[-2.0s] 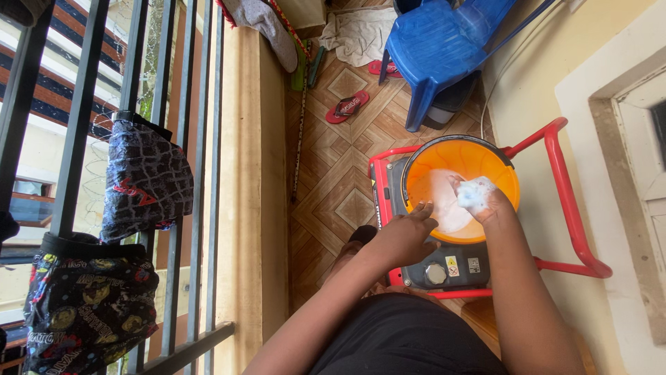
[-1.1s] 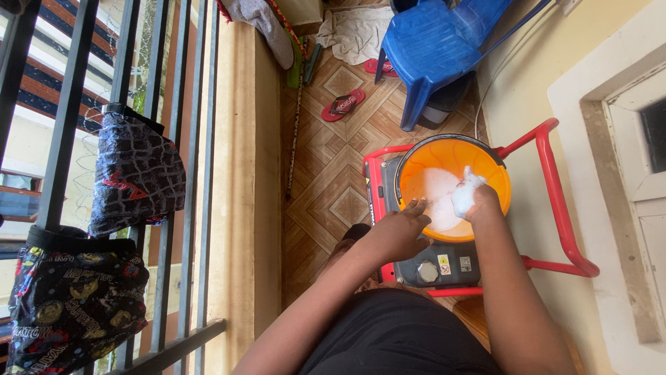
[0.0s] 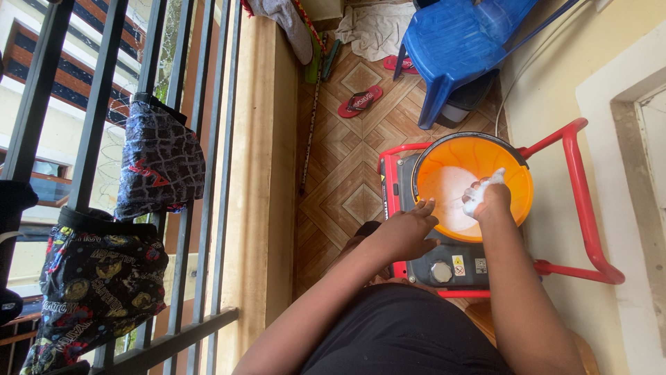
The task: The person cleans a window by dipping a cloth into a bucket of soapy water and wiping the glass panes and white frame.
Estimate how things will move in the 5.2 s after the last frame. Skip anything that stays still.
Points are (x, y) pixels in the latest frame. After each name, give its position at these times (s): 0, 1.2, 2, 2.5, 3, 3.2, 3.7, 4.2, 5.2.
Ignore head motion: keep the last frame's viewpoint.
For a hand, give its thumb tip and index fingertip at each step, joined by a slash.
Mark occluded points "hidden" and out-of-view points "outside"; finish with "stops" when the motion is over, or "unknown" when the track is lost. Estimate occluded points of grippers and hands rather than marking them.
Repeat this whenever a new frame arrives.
blue soapy cleaning cloth: (480, 194) (472, 193) (491, 226) (479, 272) (481, 305) (496, 351) outside outside outside
left hand: (436, 245)/(433, 225) (427, 240)/(427, 219) (462, 249)/(465, 232) (441, 246)/(447, 228) (443, 237)/(450, 225) (464, 245)/(475, 236) (599, 304)/(618, 280) outside/(570, 341) (588, 297)/(591, 279)
right hand: (502, 170)/(485, 182) (474, 184)/(471, 177) (496, 222)/(493, 210) (490, 262)/(483, 254) (495, 307)/(492, 296) (511, 357)/(513, 347) outside outside outside

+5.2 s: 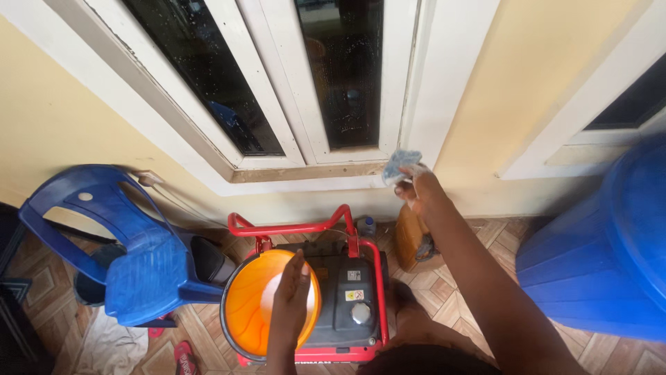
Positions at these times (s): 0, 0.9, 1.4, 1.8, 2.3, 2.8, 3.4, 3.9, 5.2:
blue soapy cleaning cloth: (401, 167) outside (341, 116) outside (363, 112) outside (393, 97) (395, 10) (358, 124)
left hand: (308, 271)/(302, 254) (329, 153)/(313, 144) (308, 73)/(295, 85) (301, 6)/(280, 37) (314, 35)/(281, 49) (277, 71)/(287, 93) (297, 69)/(295, 87) (281, 86)/(285, 102) (276, 123)/(284, 138)
right hand: (405, 166)/(406, 166) (338, 7)/outside (345, 115)/(336, 106) (356, 7)/outside (377, 122)/(371, 107) outside (401, 117)/(397, 89) (384, 45)/outside (367, 132)/(355, 116)

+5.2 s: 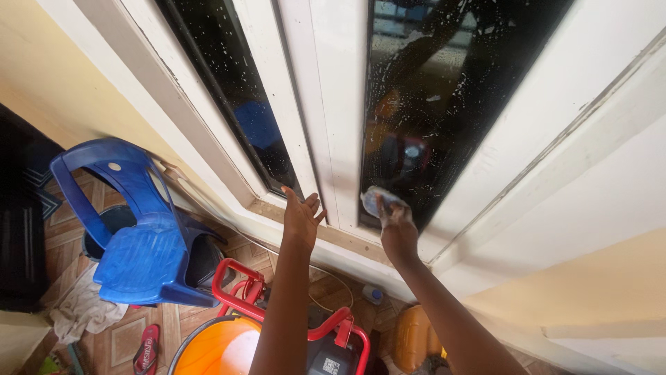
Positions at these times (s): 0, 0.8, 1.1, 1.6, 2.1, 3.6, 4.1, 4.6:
blue soapy cleaning cloth: (380, 202) (398, 173) (471, 122) (414, 186) (402, 119) (421, 166) (406, 192) (353, 34)
left hand: (282, 188)/(295, 196) (299, 170)/(311, 182) (294, 165)/(312, 177) (297, 186)/(318, 192) (293, 202)/(312, 208) (296, 174)/(317, 182) (288, 180)/(311, 188) (282, 184)/(306, 191)
right hand: (389, 213)/(378, 194) (396, 194)/(405, 164) (457, 148)/(479, 122) (422, 202)/(420, 171) (403, 138)/(399, 106) (435, 187)/(420, 170) (416, 205)/(410, 181) (359, 47)/(339, 15)

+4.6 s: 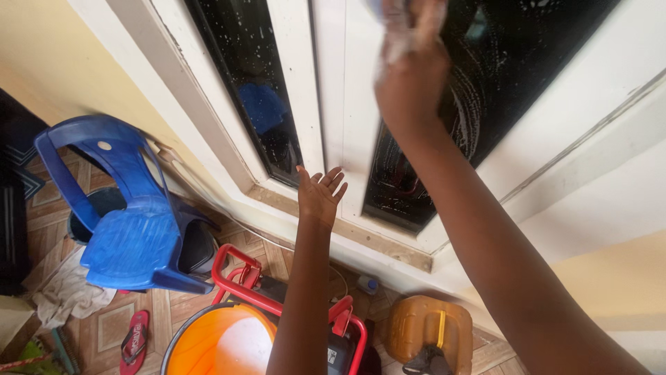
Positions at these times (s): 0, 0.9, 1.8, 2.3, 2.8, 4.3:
blue soapy cleaning cloth: (393, 10) (359, 186) (392, 193) (466, 134) (389, 191) (380, 191)
left hand: (295, 169)/(318, 177) (287, 188)/(310, 195) (319, 179)/(335, 189) (318, 177)/(335, 187) (324, 179)/(339, 189) (319, 182)/(334, 192)
right hand: (396, 26)/outside (362, 201)/(350, 181) (398, 202)/(387, 184) (467, 163)/(467, 135) (397, 204)/(390, 184) (390, 201)/(383, 185)

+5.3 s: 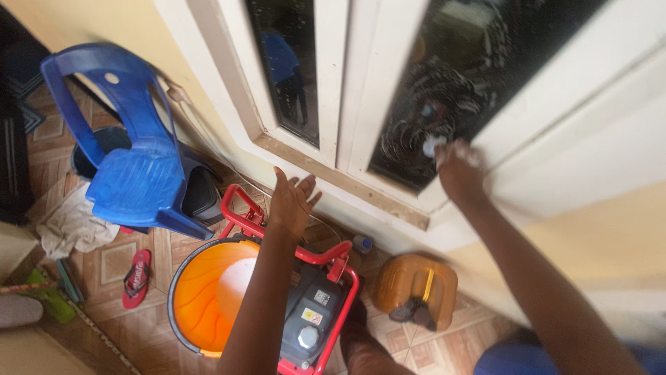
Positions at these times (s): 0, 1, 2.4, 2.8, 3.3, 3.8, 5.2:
blue soapy cleaning cloth: (437, 148) (462, 165) (247, 260) (245, 270) (241, 282) (225, 286) (229, 302)
left hand: (274, 170)/(297, 178) (258, 192)/(283, 194) outside/(178, 362) outside/(182, 365) (139, 354)/(176, 331) (170, 306)/(186, 296) (185, 299)/(182, 289)
right hand: (446, 161)/(443, 146) (473, 171)/(473, 166) (254, 263)/(250, 255) (255, 297)/(257, 292) (233, 276)/(228, 284) (211, 278)/(212, 285) (226, 278)/(224, 277)

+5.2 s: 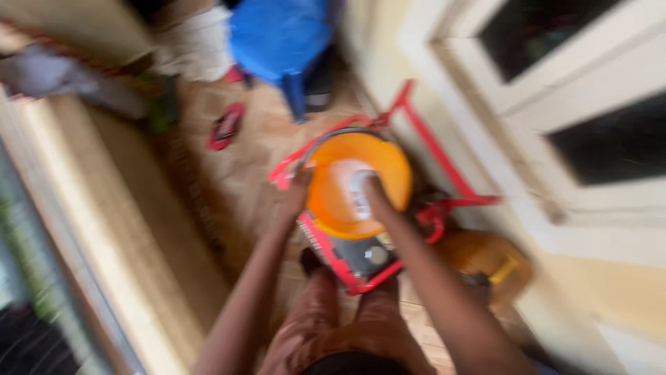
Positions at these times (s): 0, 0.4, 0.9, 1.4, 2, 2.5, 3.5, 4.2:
blue soapy cleaning cloth: (360, 193) (365, 181) (358, 184) (420, 185) (374, 165) (374, 171) (379, 167) (372, 158)
left hand: (314, 165)/(307, 154) (315, 162)/(309, 162) (310, 154)/(304, 150) (372, 172)/(369, 168) (315, 184)/(308, 180) (338, 172)/(329, 165) (341, 149)/(342, 149) (330, 149)/(332, 149)
right hand: (370, 170)/(367, 168) (373, 165)/(372, 165) (352, 184)/(351, 173) (399, 167)/(399, 165) (358, 168)/(356, 164) (368, 153)/(368, 165) (375, 146)/(376, 160) (365, 146)/(362, 153)

